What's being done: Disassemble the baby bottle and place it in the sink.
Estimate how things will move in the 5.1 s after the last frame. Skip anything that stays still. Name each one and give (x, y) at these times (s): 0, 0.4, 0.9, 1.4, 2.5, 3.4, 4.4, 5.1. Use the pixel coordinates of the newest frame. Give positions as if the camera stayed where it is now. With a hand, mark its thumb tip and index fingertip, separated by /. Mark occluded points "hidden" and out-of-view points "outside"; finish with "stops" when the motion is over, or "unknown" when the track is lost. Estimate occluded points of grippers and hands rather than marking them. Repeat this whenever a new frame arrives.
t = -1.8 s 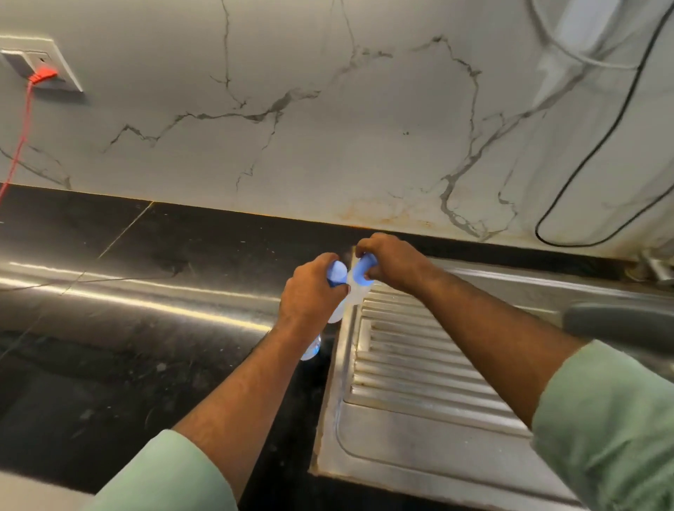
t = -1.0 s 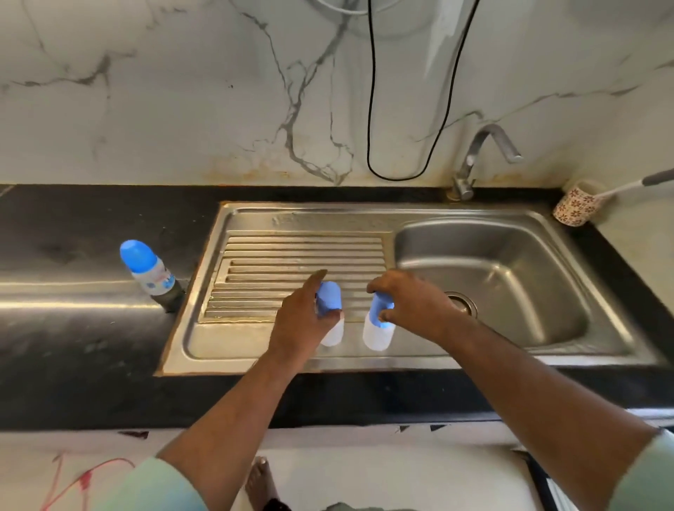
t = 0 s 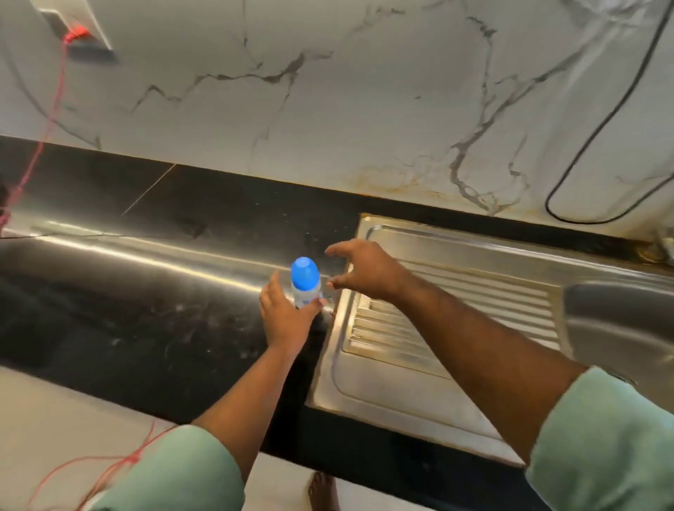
small printed baby bottle body: (306, 297) (324, 278) (607, 270) outside (669, 393) outside outside outside
bright blue domed cap: (304, 273) (328, 252) outside outside hidden hidden outside outside
left hand: (322, 300)/(279, 272) (348, 276)/(332, 256) (656, 299)/(641, 242) outside outside outside outside outside
right hand: (325, 283)/(325, 247) (312, 266)/(317, 239) (637, 251)/(658, 213) outside outside outside outside outside

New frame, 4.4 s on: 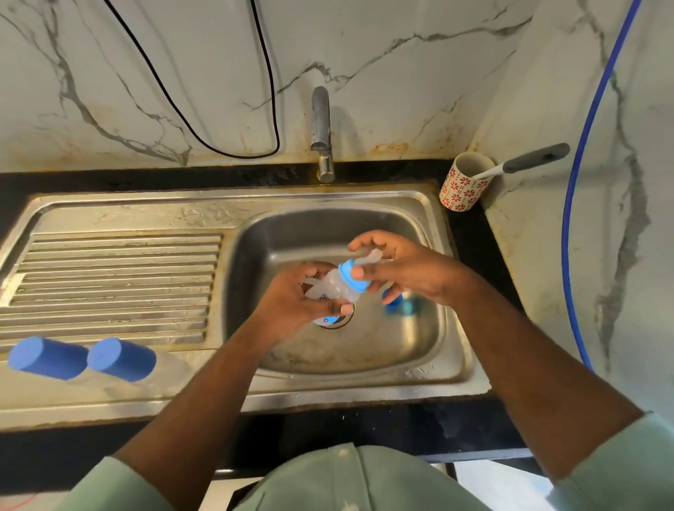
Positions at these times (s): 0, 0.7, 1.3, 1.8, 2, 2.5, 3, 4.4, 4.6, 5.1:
small printed baby bottle body: (333, 294) (341, 304) (345, 349) (337, 352) stops
bright blue screw ring: (354, 276) (367, 259) (385, 303) (376, 297) (356, 300) (341, 306) (348, 319) (367, 300) (371, 284) (393, 303)
clear silicone nipple: (370, 259) (384, 258) (400, 306) (394, 300) (376, 296) (361, 306) hidden hidden (352, 306) hidden
left hand: (351, 310)/(342, 276) (353, 321)/(346, 280) (339, 350)/(350, 327) (360, 288)/(356, 287) (360, 294)/(362, 289) (341, 294)/(355, 292) (351, 295)/(368, 307) (366, 274)/(384, 292) (358, 281)/(377, 291) (372, 322)/(365, 301)
right hand: (348, 272)/(347, 257) (373, 285)/(357, 251) (384, 321)/(378, 288) (373, 314)/(385, 292) (362, 317)/(365, 289) (355, 308)/(362, 303) (365, 327)/(358, 320) (367, 293)/(367, 287) (378, 286)/(376, 280) (382, 319)/(390, 310)

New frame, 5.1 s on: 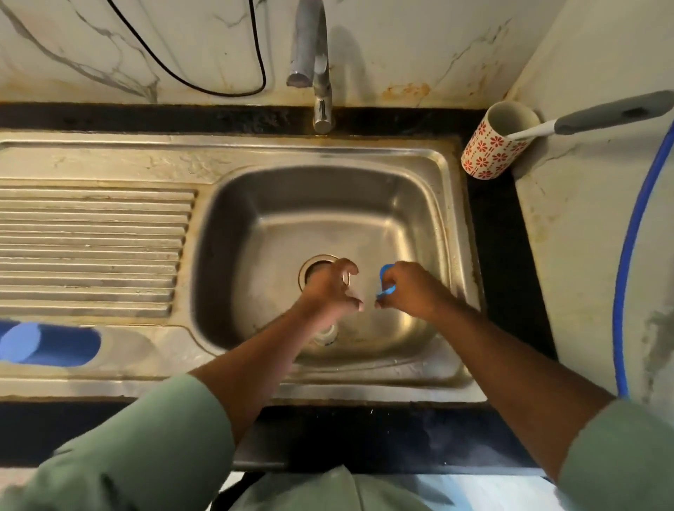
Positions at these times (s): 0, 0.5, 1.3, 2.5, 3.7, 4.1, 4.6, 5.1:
bright blue screw ring: (388, 290) (383, 323) stops
frosted baby bottle body: (123, 349) (123, 349) (123, 349) (184, 286) (211, 275) (189, 286) (198, 291) (255, 242)
periwinkle flat-topped cap: (51, 345) (51, 345) (51, 345) (231, 255) (285, 316) stops
periwinkle screw ring: hidden hidden hidden (159, 282) (216, 247) (185, 235) (226, 247) (284, 233)
clear silicone nipple: hidden hidden hidden (157, 279) hidden hidden hidden (302, 233)
left hand: (363, 307)/(356, 282) (356, 314)/(358, 309) (186, 351)/(189, 346) (180, 297)/(151, 267) (222, 292)/(197, 236) (160, 288)/(225, 286) (188, 301)/(219, 275) (254, 260)/(259, 222)
right hand: (375, 305)/(385, 294) (392, 314)/(388, 307) (253, 327)/(262, 327) (192, 243)/(210, 223) (190, 230)/(217, 233) (170, 206)/(178, 216) (180, 257)/(217, 234) (272, 262)/(273, 219)

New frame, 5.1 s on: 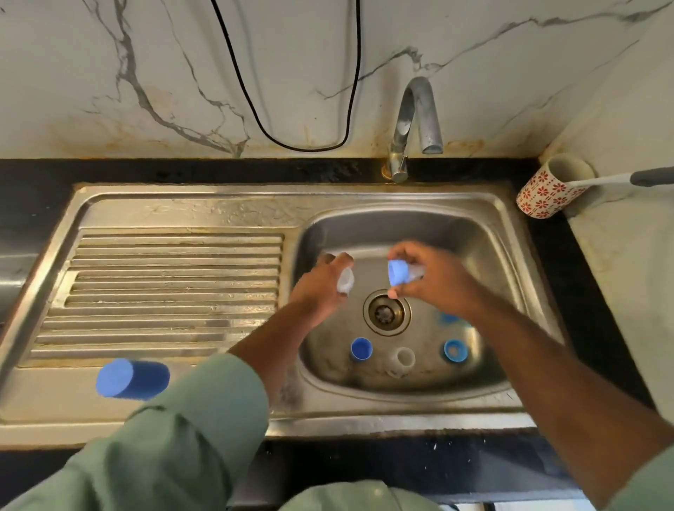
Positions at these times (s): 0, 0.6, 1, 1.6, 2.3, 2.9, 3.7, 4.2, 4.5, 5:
frosted baby bottle body: (343, 280) hidden hidden hidden (332, 291) stops
periwinkle screw ring: (398, 273) (389, 313) (397, 317) (358, 309) (363, 313) (357, 311) (350, 329) stops
clear silicone nipple: (416, 273) (406, 314) (416, 318) (383, 310) (372, 308) (341, 314) hidden hidden hidden hidden
left hand: (346, 297)/(349, 262) (325, 298)/(336, 283) (360, 281)/(350, 253) (364, 310)/(368, 292) (356, 305)/(370, 294) (356, 299)/(354, 309) (330, 321)/(331, 324) (308, 317)/(309, 299) (241, 390)/(244, 380) (170, 411)/(135, 369)
right hand: (387, 299)/(387, 261) (380, 332)/(385, 301) (387, 336)/(392, 302) (373, 329)/(373, 300) (372, 304)/(363, 294) (359, 323)/(355, 297) (357, 324)/(353, 320) (349, 325)/(346, 329) (278, 356)/(275, 349) (98, 415)/(116, 357)

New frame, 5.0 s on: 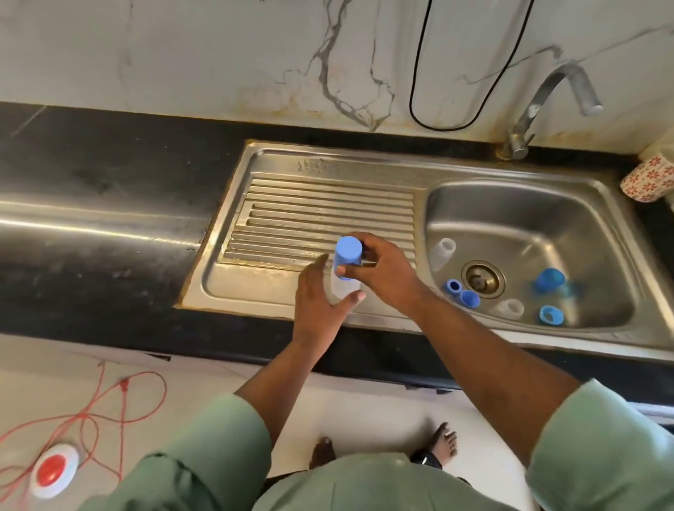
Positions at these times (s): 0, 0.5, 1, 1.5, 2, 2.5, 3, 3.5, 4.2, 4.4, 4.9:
frosted baby bottle body: (344, 286) (444, 260) (499, 234) (477, 242) (496, 237) (566, 224) (569, 246) (541, 233) (545, 243) stops
periwinkle flat-topped cap: (348, 256) (496, 218) (556, 234) (466, 236) stops
periwinkle screw ring: hidden (461, 243) (520, 216) (493, 225) (518, 223) (588, 215) (598, 219) (588, 197) (598, 236) (574, 235) (556, 232)
clear silicone nipple: hidden (466, 236) (525, 212) (496, 220) (534, 216) hidden hidden hidden (619, 237) (595, 236) (571, 231)
left hand: (362, 292)/(332, 261) (478, 266)/(473, 232) (534, 228)/(527, 206) (511, 236)/(495, 214) (523, 239)/(506, 216) (601, 229)/(585, 223) (596, 228)/(590, 238) (569, 213)/(546, 231) (549, 249)/(537, 218) (572, 223)/(564, 229) (570, 223)/(566, 231)
right hand: (335, 273)/(341, 238) (502, 208)/(492, 214) (539, 234)/(547, 228) (468, 242)/(460, 232) (533, 195)/(527, 207) (597, 187)/(596, 215) (612, 193)/(587, 183) (602, 194)/(575, 194) (595, 244)/(608, 225) (573, 244)/(584, 223) (564, 235)/(574, 227)

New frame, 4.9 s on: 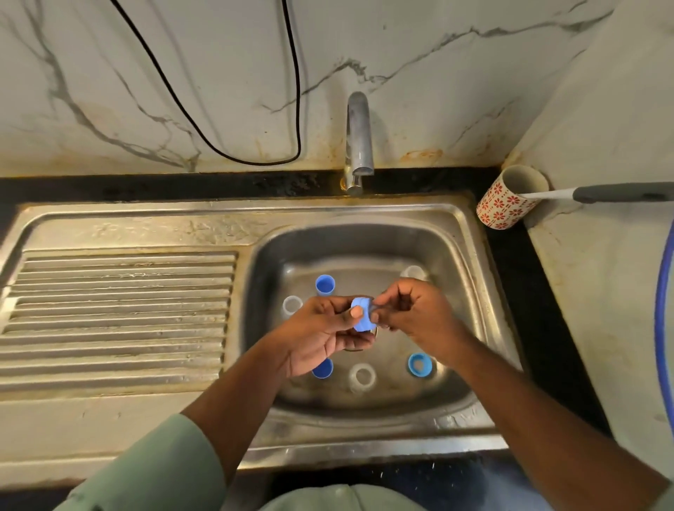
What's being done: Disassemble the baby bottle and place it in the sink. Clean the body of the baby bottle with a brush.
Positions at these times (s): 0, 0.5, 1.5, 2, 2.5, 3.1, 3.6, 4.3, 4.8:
frosted baby bottle body: (413, 276) (413, 276) (413, 276) (413, 276) (413, 276) (413, 276) (413, 276) (418, 279) (312, 271)
periwinkle screw ring: (362, 314) (388, 317) (383, 287) (382, 278) stops
white bottle brush with gray handle: (574, 194) (574, 194) (574, 194) (574, 194) (622, 196) (613, 129) (476, 307) (475, 306) (425, 306)
left hand: (368, 310)/(377, 309) (374, 312)/(374, 307) (349, 279)/(350, 269) (387, 266)/(391, 244) (479, 213)/(490, 189) (488, 197)/(492, 178) (412, 271)/(414, 271) (429, 267)/(429, 266) (311, 277)/(324, 272)
right hand: (371, 317)/(379, 309) (388, 326)/(380, 301) (372, 270)/(370, 269) (417, 254)/(410, 251) (577, 205)/(591, 176) outside (512, 325)/(504, 341) (502, 310)/(494, 309) (460, 348)/(456, 325)

